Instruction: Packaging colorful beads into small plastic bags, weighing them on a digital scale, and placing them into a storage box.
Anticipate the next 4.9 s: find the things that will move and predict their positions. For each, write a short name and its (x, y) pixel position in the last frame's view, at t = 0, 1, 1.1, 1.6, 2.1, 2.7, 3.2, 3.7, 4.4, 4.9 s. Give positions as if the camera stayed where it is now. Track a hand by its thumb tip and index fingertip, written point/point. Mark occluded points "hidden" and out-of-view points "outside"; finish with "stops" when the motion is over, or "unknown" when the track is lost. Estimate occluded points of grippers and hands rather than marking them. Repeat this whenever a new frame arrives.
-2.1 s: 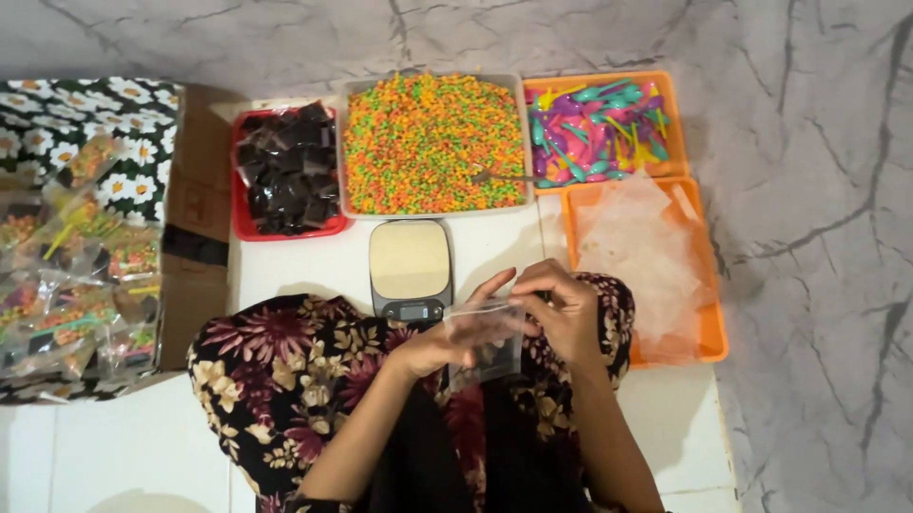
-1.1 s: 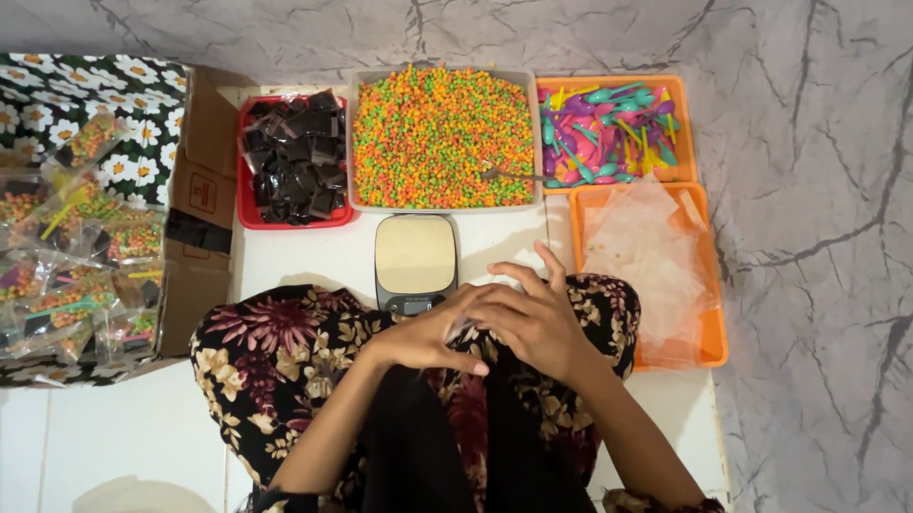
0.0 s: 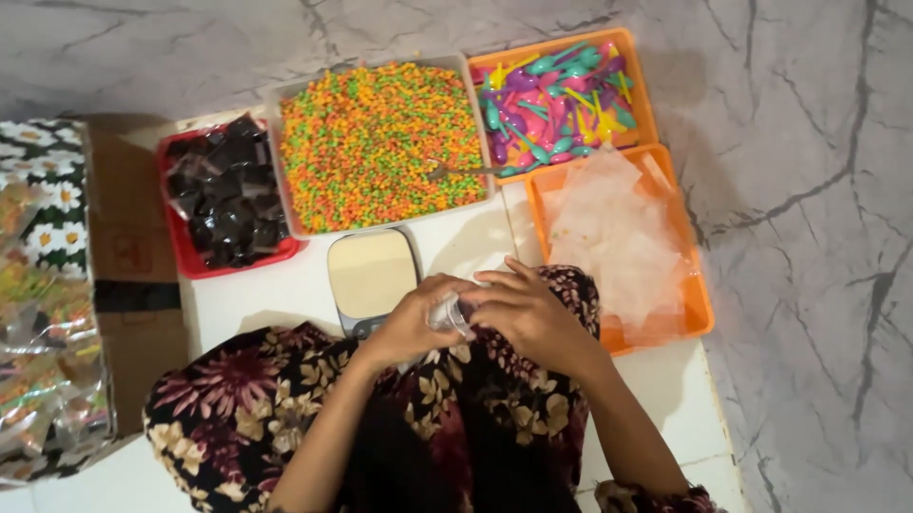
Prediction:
small clear plastic bag: (451, 316) (500, 215) (495, 219) (438, 260) (380, 292) (338, 279) (339, 243) (344, 182) (349, 172) (326, 207)
small teal plastic spoon: hidden hidden (515, 118) (461, 223) (397, 253) (334, 283) (339, 250) hidden hidden hidden
metal spoon: (459, 171) (459, 171) (459, 171) (459, 171) (459, 171) (459, 178) (429, 172) (418, 128) (398, 122) (429, 184)
left hand: (464, 341)/(473, 291) (526, 237)/(504, 182) (520, 239)/(504, 187) (461, 286)/(453, 231) (398, 315)/(387, 257) (364, 292)/(332, 247) (377, 257)/(330, 208) (375, 200)/(325, 157) (380, 184)/(333, 143) (366, 216)/(311, 174)
right hand: (475, 324)/(479, 322) (521, 148)/(517, 138) (532, 145)/(523, 113) (479, 211)/(488, 181) (377, 288)/(378, 289) (488, 177)/(501, 160) (445, 164)/(442, 155) (473, 107)/(470, 92) (451, 127)/(447, 98) (447, 174)/(445, 165)

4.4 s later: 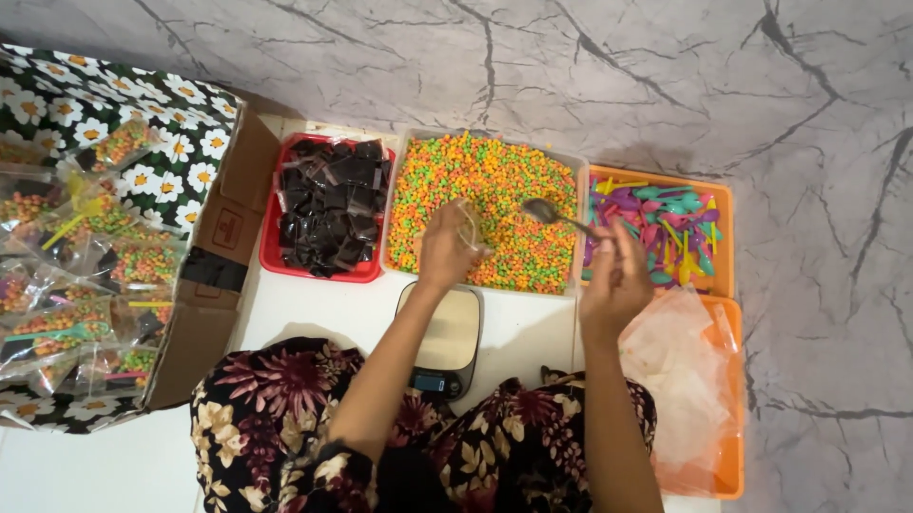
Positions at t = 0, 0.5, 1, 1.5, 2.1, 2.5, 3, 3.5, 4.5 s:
small clear plastic bag: (468, 231) (442, 258) (475, 232) (469, 229) (445, 237) (481, 226) (471, 231) (455, 235) (470, 257)
metal spoon: (564, 221) (518, 260) (538, 213) (574, 220) (526, 226) (535, 214) (559, 237) (550, 248) (548, 259)
left hand: (492, 252)/(464, 201) (476, 279)/(439, 224) (498, 254)/(467, 200) (499, 252)/(469, 198) (476, 266)/(447, 205) (505, 249)/(474, 194) (506, 241)/(481, 183) (483, 241)/(471, 193) (477, 242)/(481, 224)
right hand: (608, 241)/(616, 217) (539, 257)/(538, 247) (602, 205)/(603, 188) (609, 231)/(617, 210) (581, 232)/(586, 215) (581, 209)/(587, 186) (614, 249)/(621, 237) (607, 263)/(611, 252) (576, 270)/(597, 252)

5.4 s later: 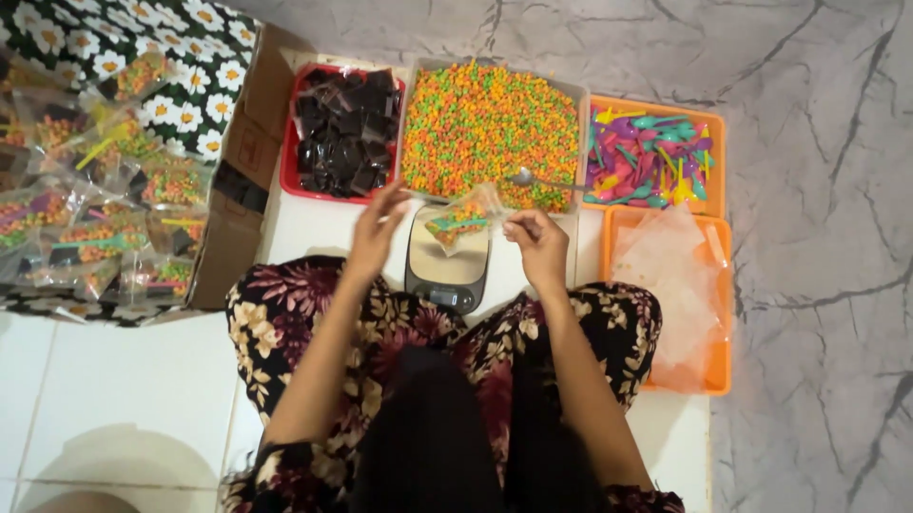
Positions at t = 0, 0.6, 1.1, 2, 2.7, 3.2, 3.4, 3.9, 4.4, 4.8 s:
small clear plastic bag: (462, 219) (451, 246) (451, 246) (447, 244) (406, 156) (374, 141) (376, 146) (401, 177) (438, 233) (459, 257)
small teal plastic spoon: (456, 222) (449, 241) (449, 241) (444, 238) (407, 161) (375, 144) (376, 147) (403, 184) (436, 232) (446, 251)
small dark brown sachet: hidden hidden hidden hidden hidden hidden hidden (332, 145) (441, 216) (461, 248)
left hand: (404, 205)/(404, 179) (378, 274)/(378, 255) (376, 285)/(372, 284) (375, 267)/(370, 254) (307, 168)/(304, 161) (321, 170)/(313, 154) (322, 158)/(316, 153) (339, 146)/(340, 141) (427, 213)/(432, 206) (451, 249)/(454, 244)
right hand: (507, 226)/(511, 220) (490, 261)/(501, 249) (504, 261)/(511, 251) (481, 252)/(486, 244) (444, 169)/(443, 158) (406, 150)/(402, 142) (408, 151)/(402, 143) (419, 178)/(412, 169) (468, 229)/(463, 228) (483, 253)/(478, 257)

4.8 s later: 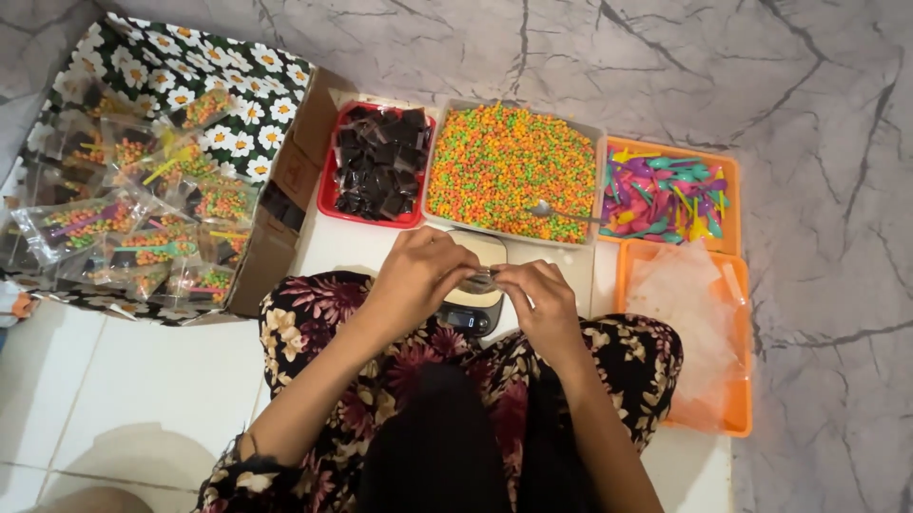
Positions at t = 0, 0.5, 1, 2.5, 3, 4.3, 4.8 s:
small clear plastic bag: (478, 281) (479, 295) (478, 293) (480, 304) (482, 332) (481, 289) (469, 282)
small teal plastic spoon: (465, 274) (476, 298) hidden hidden (488, 332) (479, 290) (468, 278)
small dark brown sachet: (479, 272) (484, 281) (482, 284) (480, 307) (494, 318) (496, 281) (491, 280)
left hand: (470, 273)/(474, 268) (473, 272)/(476, 267) (476, 279)/(480, 273) (479, 312)/(485, 285) (497, 312)/(500, 303) (442, 265)/(430, 231) (391, 272)/(378, 251)
right hand: (500, 279)/(495, 282) (508, 291)/(500, 293) (503, 288)/(496, 290) (508, 302)/(509, 306) (505, 308)/(515, 298) (509, 276)/(518, 267) (506, 286)/(515, 272)

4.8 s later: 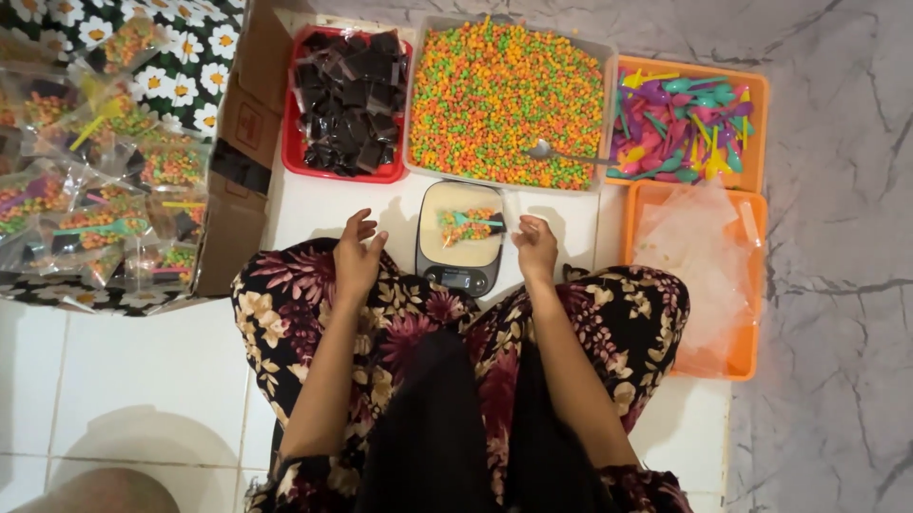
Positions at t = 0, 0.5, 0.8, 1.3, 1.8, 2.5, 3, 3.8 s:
small clear plastic bag: hidden hidden hidden hidden (732, 181) (572, 298) (566, 315) (571, 297)
left hand: (385, 234)/(368, 210) (402, 240)/(379, 223) (403, 239)/(378, 223) (428, 256)/(408, 234) (447, 254)/(431, 228) (575, 310)/(584, 264) (561, 312)/(555, 257) (565, 299)/(573, 263)
right hand: (513, 234)/(522, 217) (574, 228)/(593, 209) (746, 262)/(774, 250) (653, 241)/(667, 219) (750, 195)/(761, 193) (583, 274)/(576, 252) (603, 307)/(602, 296) (587, 294)/(593, 295)

